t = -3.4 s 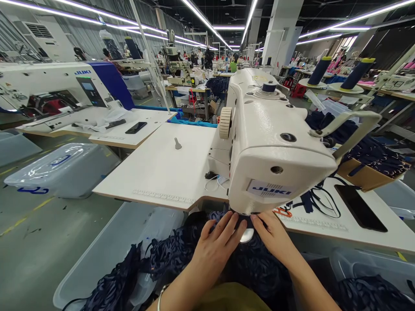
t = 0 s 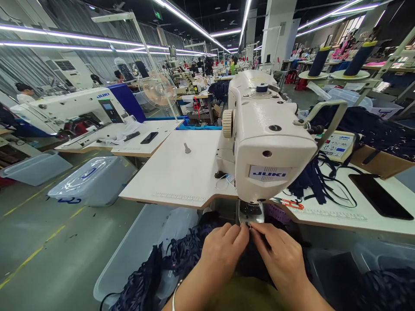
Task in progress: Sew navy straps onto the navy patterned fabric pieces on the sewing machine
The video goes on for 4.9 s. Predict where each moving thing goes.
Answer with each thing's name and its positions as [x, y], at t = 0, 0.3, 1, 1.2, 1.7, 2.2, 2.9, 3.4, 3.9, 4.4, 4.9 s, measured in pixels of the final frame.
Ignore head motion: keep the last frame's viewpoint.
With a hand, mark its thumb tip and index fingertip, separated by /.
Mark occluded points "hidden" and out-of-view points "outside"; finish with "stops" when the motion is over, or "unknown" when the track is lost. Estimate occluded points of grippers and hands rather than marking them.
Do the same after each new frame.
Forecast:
navy patterned fabric piece: [254, 257] [255, 259] [261, 258] [260, 260] [253, 256] [250, 259] [263, 260] [263, 262] [264, 262] [262, 257] [266, 251]
left hand: [246, 238]/[247, 229] [247, 237]/[250, 230] [252, 238]/[253, 239] [254, 249]/[257, 252] [255, 247]/[251, 245] [254, 247]/[255, 254] [251, 254]/[254, 255] [248, 255]/[256, 245] [254, 254]/[259, 258] [258, 257]/[255, 252] [251, 237]/[261, 225]
right hand: [257, 231]/[251, 228] [260, 233]/[248, 219] [265, 241]/[258, 230] [265, 249]/[258, 252] [259, 239]/[254, 243] [258, 248]/[250, 243] [264, 253]/[267, 256] [269, 258]/[268, 260] [273, 260]/[267, 257] [268, 247]/[268, 250] [256, 212]/[258, 208]

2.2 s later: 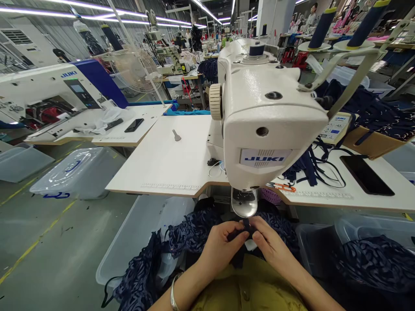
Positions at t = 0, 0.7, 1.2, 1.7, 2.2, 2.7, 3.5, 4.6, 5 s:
navy patterned fabric piece: [243, 244] [250, 240] [244, 237] [240, 231] [241, 231] [256, 231] [248, 224] [237, 226] [217, 243]
left hand: [247, 232]/[248, 238] [244, 238]/[247, 239] [241, 239]/[248, 230] [247, 238]/[252, 242] [250, 241]/[247, 237] [244, 224]/[254, 211] [249, 214]/[250, 201] [249, 213]/[248, 198] [252, 220]/[248, 200]
right hand: [251, 233]/[243, 229] [256, 238]/[259, 240] [261, 242]/[260, 246] [265, 243]/[259, 243] [260, 231]/[260, 235] [249, 199]/[251, 194] [252, 182]/[244, 179] [247, 182]/[240, 183] [250, 185]/[245, 184]

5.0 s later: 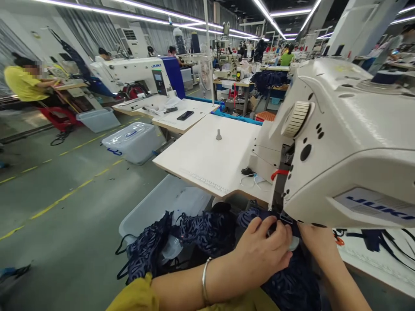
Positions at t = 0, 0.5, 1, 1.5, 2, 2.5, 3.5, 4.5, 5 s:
navy patterned fabric piece: [282, 268] [266, 245] [234, 249] [208, 225] [214, 229] stops
navy patterned fabric piece: hidden hidden hidden [278, 276] [288, 269] [287, 289] [294, 283] [300, 272] [301, 270]
left hand: [291, 253]/[290, 229] [258, 238]/[246, 213] [199, 215]/[197, 208] [212, 240]/[209, 238] [281, 280]/[280, 299] [276, 276]/[275, 285] [270, 278]/[261, 285] [282, 236]/[279, 218] [282, 245]/[292, 233]
right hand: [293, 212]/[285, 209] [304, 222]/[298, 219] [298, 278]/[296, 285] [283, 261]/[284, 267] [307, 269]/[304, 277] [289, 263]/[285, 248] [275, 300]/[272, 294] [304, 238]/[308, 250] [306, 227]/[302, 227]

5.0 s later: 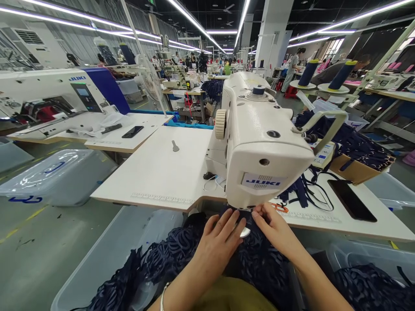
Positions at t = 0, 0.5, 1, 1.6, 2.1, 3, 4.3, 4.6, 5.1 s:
navy patterned fabric piece: [256, 252] [257, 255] [257, 255] [265, 259] [271, 256] [252, 264] [255, 241] [256, 238] [260, 243]
left hand: [240, 237]/[245, 223] [241, 238]/[244, 221] [241, 237]/[243, 221] [238, 237]/[240, 219] [236, 232]/[245, 218] [231, 242]/[244, 228] [218, 232]/[241, 216] [218, 233]/[243, 218] [235, 237]/[240, 226]
right hand: [255, 213]/[253, 214] [250, 210]/[249, 219] [250, 209]/[249, 220] [249, 208]/[241, 211] [265, 223]/[262, 225] [245, 217]/[246, 220] [281, 195]/[279, 197] [301, 195]/[302, 196] [299, 200]/[296, 202]

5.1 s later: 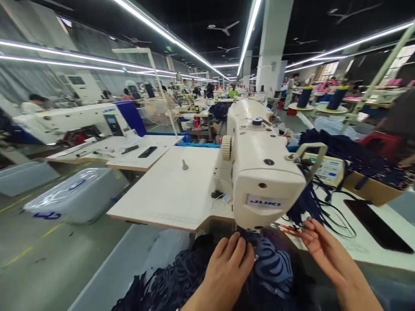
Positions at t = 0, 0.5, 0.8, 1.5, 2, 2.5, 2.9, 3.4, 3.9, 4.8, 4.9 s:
navy patterned fabric piece: [271, 268] [259, 266] [270, 275] [272, 283] [273, 286] [274, 286] [273, 287] [265, 267] [265, 265] [273, 285] [274, 286]
navy strap: [303, 225] [271, 235] [270, 232] [269, 229] [270, 229] [266, 232] [266, 233] [265, 236] [262, 235] [260, 232] [260, 232]
left hand: [244, 260]/[249, 248] [265, 289]/[252, 246] [257, 274]/[259, 263] [247, 270]/[258, 260] [249, 277]/[259, 268] [254, 272]/[262, 261] [249, 270]/[260, 258] [253, 272]/[258, 261] [258, 271]/[259, 258] [253, 267]/[261, 253] [256, 267]/[262, 252]
right hand: [309, 220]/[307, 222] [273, 227]/[268, 232] [266, 228]/[269, 230] [262, 231]/[262, 233] [260, 232]/[262, 236] [259, 238]/[260, 238] [259, 236]/[260, 238] [258, 243]/[261, 244] unknown

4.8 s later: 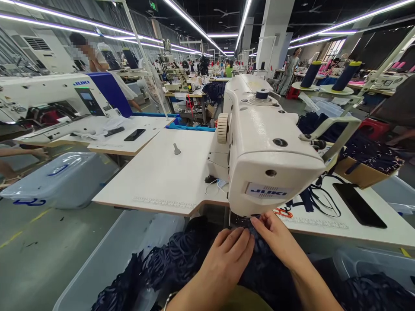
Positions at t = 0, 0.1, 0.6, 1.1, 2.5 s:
left hand: [247, 252]/[256, 239] [251, 251]/[257, 237] [252, 246]/[253, 231] [254, 244]/[252, 228] [257, 246]/[250, 226]
right hand: [254, 217]/[258, 224] [255, 216]/[255, 220] [250, 208]/[242, 206] [250, 207]/[241, 202] [250, 208]/[241, 203]

